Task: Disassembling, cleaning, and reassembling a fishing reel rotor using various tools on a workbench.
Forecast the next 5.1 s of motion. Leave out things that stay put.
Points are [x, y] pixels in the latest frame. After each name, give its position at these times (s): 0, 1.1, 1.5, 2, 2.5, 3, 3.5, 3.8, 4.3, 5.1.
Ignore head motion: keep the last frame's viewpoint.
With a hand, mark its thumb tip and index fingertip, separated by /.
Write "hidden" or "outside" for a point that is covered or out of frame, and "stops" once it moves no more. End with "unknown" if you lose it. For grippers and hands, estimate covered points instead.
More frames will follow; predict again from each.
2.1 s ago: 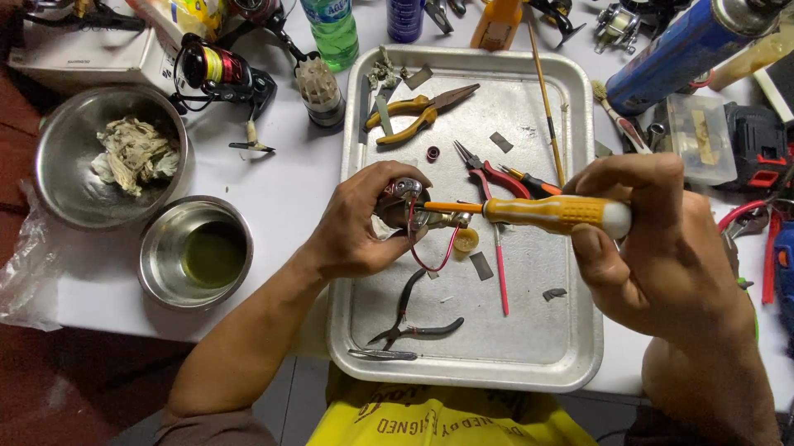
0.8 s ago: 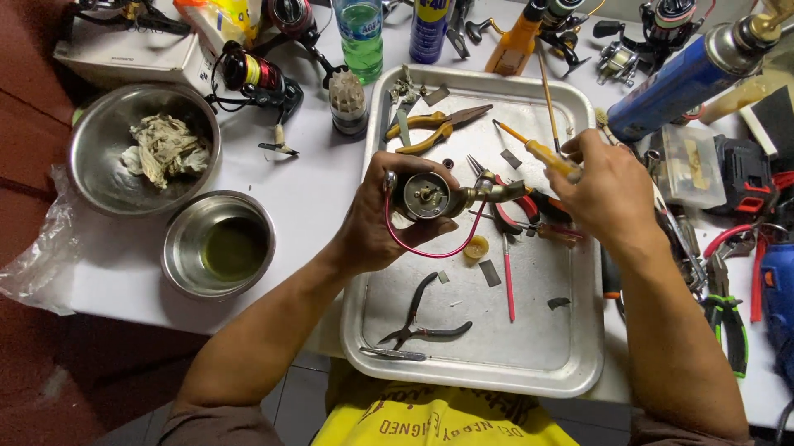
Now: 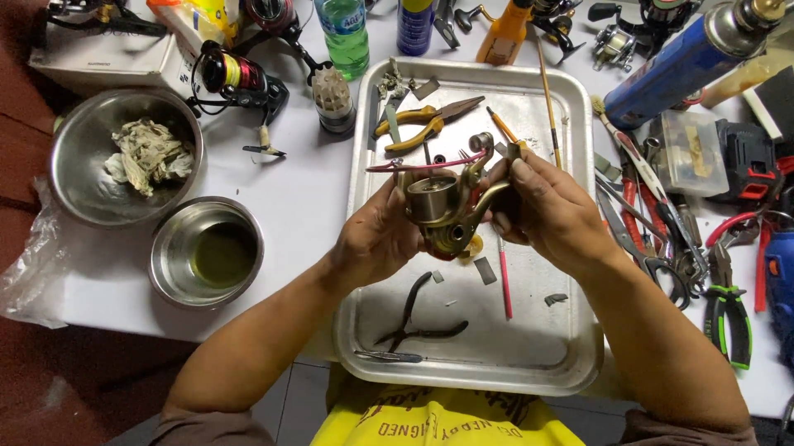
gold spinning reel body with red bail: [442, 211] [428, 185] [434, 183] [434, 181] [432, 182] [430, 182] [425, 180] [425, 178] [427, 181] [408, 196]
left hand: [400, 189]/[440, 162] [382, 155]/[427, 149] [408, 185]/[431, 154] [385, 162]/[401, 138] [369, 156]/[411, 137] [411, 185]/[409, 147] [450, 209]/[397, 127] [426, 201]/[406, 142] [377, 166]/[381, 125] [433, 202]/[419, 174]
right hand: [517, 162]/[485, 176] [520, 164]/[489, 165] [522, 163]/[495, 164] [525, 160]/[497, 159] [520, 161]/[493, 161] [520, 174]/[495, 167] [507, 178]/[489, 171] [505, 179]/[487, 172] [517, 176]/[494, 167] [754, 99]/[742, 118]

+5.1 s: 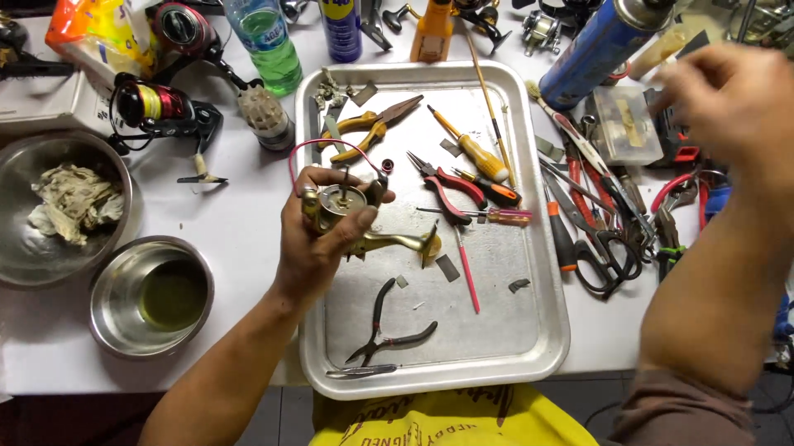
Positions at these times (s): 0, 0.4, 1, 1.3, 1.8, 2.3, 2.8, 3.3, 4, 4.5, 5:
gold spinning reel body with red bail: [345, 211] [351, 203] [363, 220] [365, 250] [356, 261] [351, 213] [358, 217] [357, 212] [347, 214] stops
red perforated reel spool: hidden hidden [692, 110] [476, 226] [465, 277] [541, 138] [495, 179] [465, 228] [426, 279] [427, 279] [428, 289]
left hand: [371, 213]/[353, 186] [378, 211]/[365, 178] [382, 222]/[372, 182] [377, 273]/[388, 218] [360, 289]/[382, 243] [378, 219]/[362, 194] [378, 216]/[365, 181] [359, 210]/[351, 154] [430, 312]/[433, 247] [433, 304]/[440, 253] [427, 332]/[436, 265]
right hand: [665, 68]/[659, 87] [614, 81]/[610, 56] [724, 94]/[653, 96] [478, 196]/[435, 213] [452, 239]/[419, 279] [563, 114]/[504, 130] [510, 150]/[459, 163] [469, 200]/[414, 221] [450, 243]/[423, 239] [454, 317]/[437, 299] [440, 335]/[421, 330]

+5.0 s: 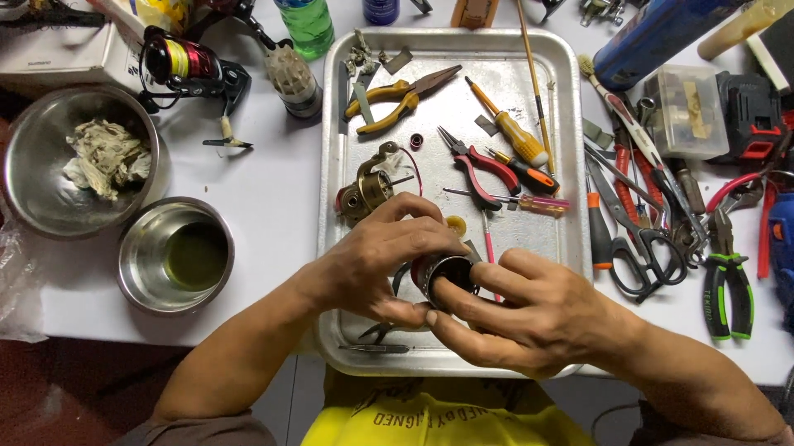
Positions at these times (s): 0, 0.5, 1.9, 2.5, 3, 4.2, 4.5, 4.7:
red perforated reel spool: [447, 276] [442, 276] [434, 250] [436, 247] [436, 248] [438, 251] [419, 248] [373, 199]
left hand: [442, 321]/[458, 252] [441, 300]/[452, 248] [449, 269]/[438, 220] [442, 263]/[440, 217] [441, 266]/[434, 220] [448, 270]/[438, 222] [435, 270]/[428, 217] [394, 226]/[366, 165]
right hand: [456, 327]/[435, 319] [498, 302]/[460, 284] [464, 292]/[452, 260] [458, 297]/[441, 267] [479, 277]/[457, 262] [452, 281]/[486, 258] [455, 264]/[426, 253] [430, 211]/[396, 178]

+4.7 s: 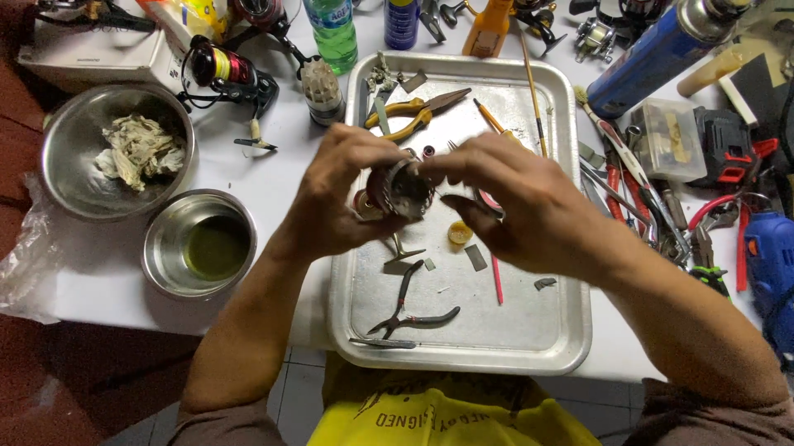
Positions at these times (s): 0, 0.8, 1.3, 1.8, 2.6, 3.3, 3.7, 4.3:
red perforated reel spool: [403, 188] [322, 114] [350, 130] [370, 142] [351, 134] [200, 100] [203, 104] [227, 177]
small greasy tissue wad: [382, 77] [398, 74] [412, 72] [402, 84] [384, 104] [280, 100] [321, 80] hidden
left hand: [416, 218]/[398, 159] [357, 143]/[293, 91] [378, 155]/[333, 105] [384, 163]/[361, 117] [368, 151]/[329, 113] [250, 119]/[146, 87] [256, 126]/[156, 93] [287, 193]/[174, 159]
right hand: [454, 200]/[429, 167] [389, 73]/[387, 72] [416, 74]/[420, 77] [378, 152]/[370, 131] [391, 111]/[386, 103] [287, 98]/[291, 100] [321, 78]/[324, 76] [156, 84]/[162, 87]

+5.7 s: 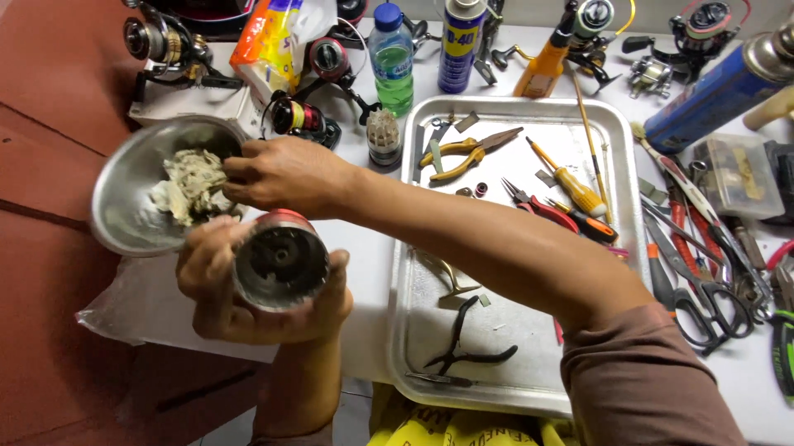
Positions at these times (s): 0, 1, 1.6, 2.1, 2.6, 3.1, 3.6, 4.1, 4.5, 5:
red perforated reel spool: [280, 263] [434, 231] [526, 298] [542, 319] [547, 317] [538, 313] [540, 313] [534, 314] [525, 302] [522, 297]
wide stainless steel bowl: [171, 186] [646, 311] [606, 343] stops
large crumpled stained rag: [193, 183] [634, 303] [607, 332] [595, 319] [632, 326] [591, 317] [594, 314] [579, 304] [585, 284] [571, 281]
small greasy tissue wad: hidden [590, 265] [566, 301] hidden hidden hidden hidden hidden hidden hidden
left hand: [338, 264]/[229, 266] [467, 255]/[407, 213] [528, 329]/[529, 268] [535, 345]/[554, 291] [542, 345]/[558, 286] [543, 346]/[557, 287] [534, 344]/[554, 285] [532, 352]/[554, 288] [525, 342]/[545, 275] [522, 324]/[538, 269]
right hand: [239, 195]/[241, 191] [711, 408]/[697, 383] [642, 408]/[649, 378] [591, 335]/[600, 315] [623, 338]/[631, 322] [559, 335]/[550, 319] [590, 328]/[574, 309] [569, 318]/[568, 313] [566, 321]/[552, 292] [562, 314]/[551, 291]

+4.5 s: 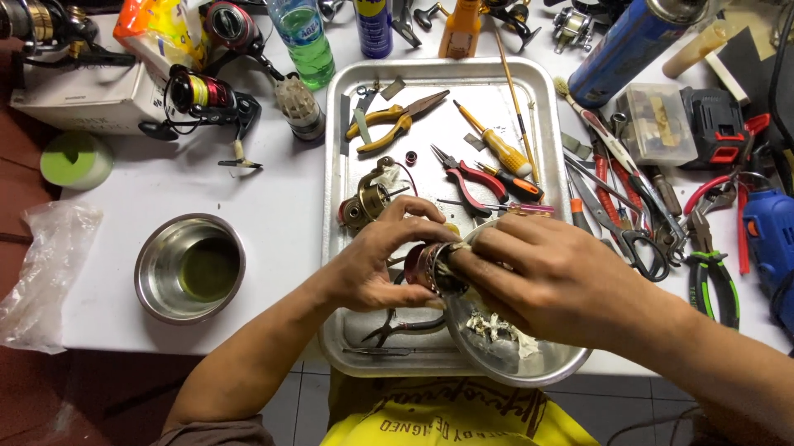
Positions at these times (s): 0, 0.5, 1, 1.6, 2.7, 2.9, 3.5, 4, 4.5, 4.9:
red perforated reel spool: [434, 268] [435, 264] [434, 261] [433, 258] [450, 255] [448, 252] [435, 246] [441, 253] stops
large crumpled stained rag: [471, 243] [469, 241] [465, 253] [461, 273] [456, 267] [455, 266] [454, 257] [453, 271] [477, 245] [476, 243]
left hand: [435, 307]/[453, 239] [438, 290]/[448, 234] [441, 287]/[443, 233] [446, 283]/[442, 230] [456, 274]/[456, 232] [457, 268]/[452, 227] [452, 268]/[440, 222] [451, 276]/[444, 228] stops
right hand: [467, 282]/[452, 254] [472, 276]/[458, 254] [459, 282]/[450, 261] [471, 281]/[465, 245] [456, 252]/[470, 244] [465, 257]/[467, 239] [464, 259]/[464, 236] [463, 268]/[456, 254] [496, 269]/[493, 228] [475, 277]/[455, 251]

